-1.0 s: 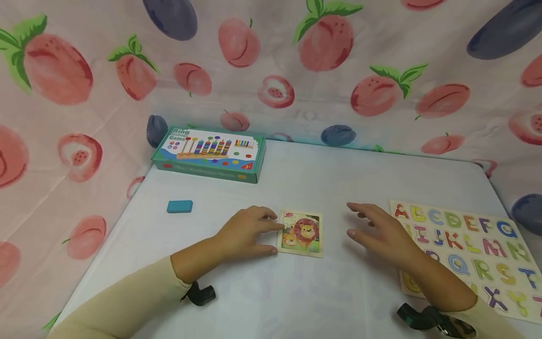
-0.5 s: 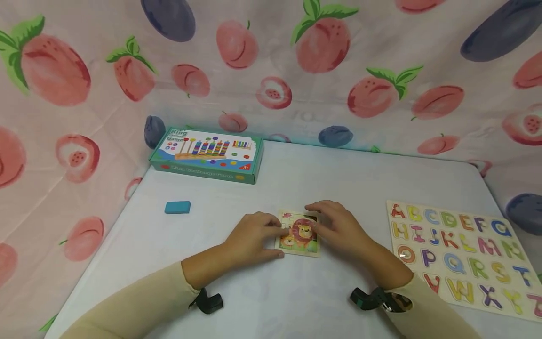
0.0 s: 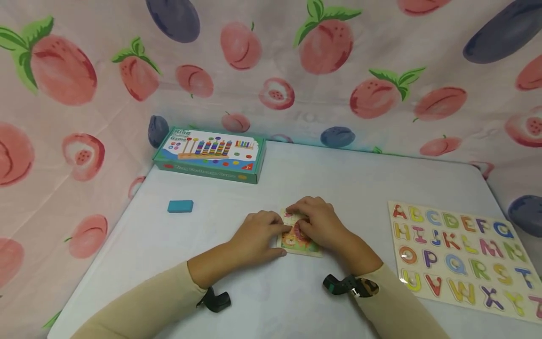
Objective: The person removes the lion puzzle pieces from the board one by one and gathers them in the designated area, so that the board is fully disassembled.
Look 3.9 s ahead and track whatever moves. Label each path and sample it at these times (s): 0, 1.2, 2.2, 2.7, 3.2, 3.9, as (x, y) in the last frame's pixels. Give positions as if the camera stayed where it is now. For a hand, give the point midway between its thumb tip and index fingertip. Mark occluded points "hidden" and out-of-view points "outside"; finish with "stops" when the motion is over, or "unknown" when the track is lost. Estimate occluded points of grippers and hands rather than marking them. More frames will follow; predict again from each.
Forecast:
wooden lion puzzle board: (301, 234) (298, 211) stops
cream jigsaw piece with red mark: (290, 218) (290, 218) (297, 199) (299, 198) (298, 197) (295, 200)
left hand: (290, 241) (289, 215) stops
right hand: (294, 215) (293, 193) stops

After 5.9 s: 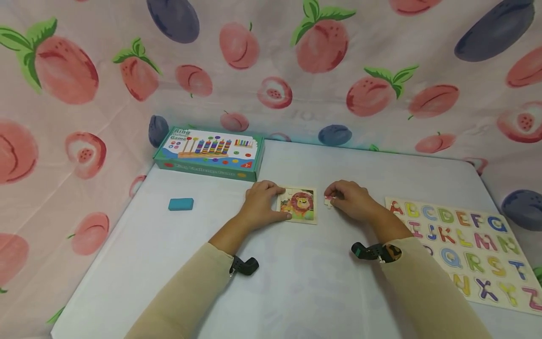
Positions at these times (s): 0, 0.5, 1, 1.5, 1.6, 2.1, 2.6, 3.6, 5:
jigsaw piece with top of lion mane: (299, 194) (299, 194) (299, 194) (299, 194) (299, 194) (298, 194) (297, 193) (297, 192) (334, 191)
right hand: (329, 197) (329, 191) (314, 187) (298, 190) (297, 190) (295, 194) (297, 194) (294, 192) (332, 192)

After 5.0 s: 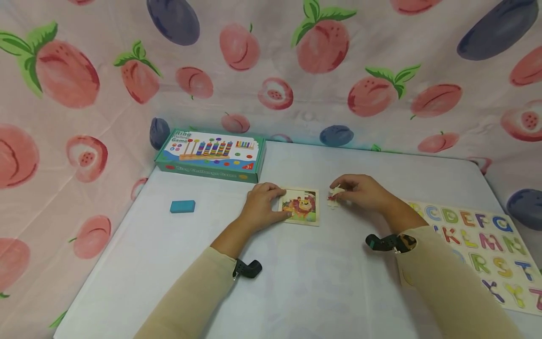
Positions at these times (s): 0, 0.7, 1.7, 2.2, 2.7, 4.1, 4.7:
jigsaw piece with top of lion mane: (336, 192) (347, 201) stops
dark-patterned corner jigsaw piece: (312, 195) (312, 195) (312, 195) (312, 195) (311, 195) (312, 191) (324, 193)
right hand: (334, 192) (345, 201) (338, 191) (311, 197) (309, 199) (309, 193) (324, 190)

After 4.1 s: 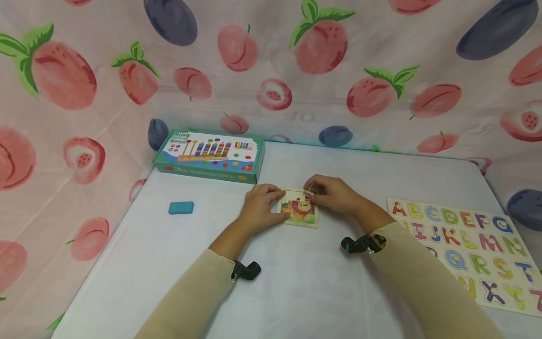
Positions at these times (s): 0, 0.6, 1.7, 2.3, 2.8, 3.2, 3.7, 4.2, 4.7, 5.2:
dark-patterned corner jigsaw piece: (311, 192) (323, 194) (366, 204) stops
right hand: (308, 193) (322, 191) (363, 203) (364, 204) (364, 204) (365, 199) (345, 198) (310, 197) (289, 202) (290, 201)

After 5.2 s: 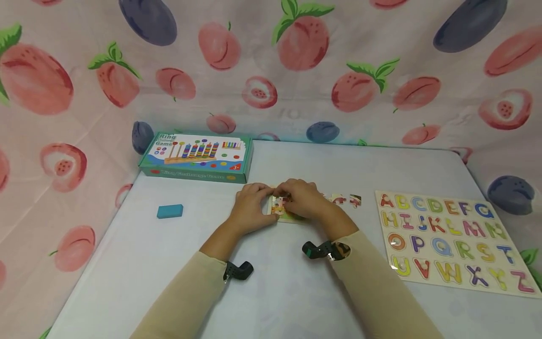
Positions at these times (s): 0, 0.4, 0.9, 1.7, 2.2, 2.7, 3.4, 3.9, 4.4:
green and yellow edge jigsaw piece: (278, 201) (278, 201) (279, 199) (312, 206) (320, 208) (322, 209) (321, 212) hidden hidden
right hand: (280, 199) (280, 198) (281, 193) (313, 203) (320, 207) (322, 207) (321, 205) (299, 199) (290, 201)

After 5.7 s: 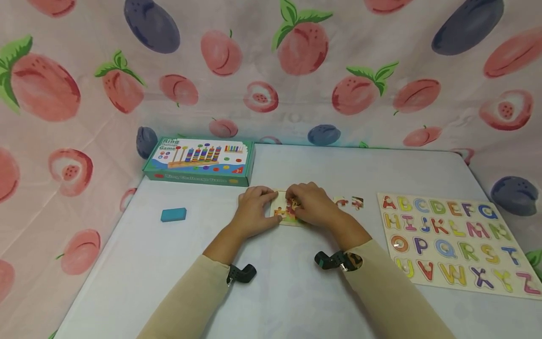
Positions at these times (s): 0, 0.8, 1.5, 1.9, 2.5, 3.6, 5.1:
red lion mane jigsaw piece: (292, 204) (294, 202) (304, 205) (322, 211) (340, 215) (340, 216) hidden
left hand: (280, 204) (281, 204) (280, 205) (280, 204) (280, 204) (280, 205) (294, 206)
right hand: (293, 204) (294, 203) (305, 203) (322, 207) (340, 212) (341, 212) (301, 204)

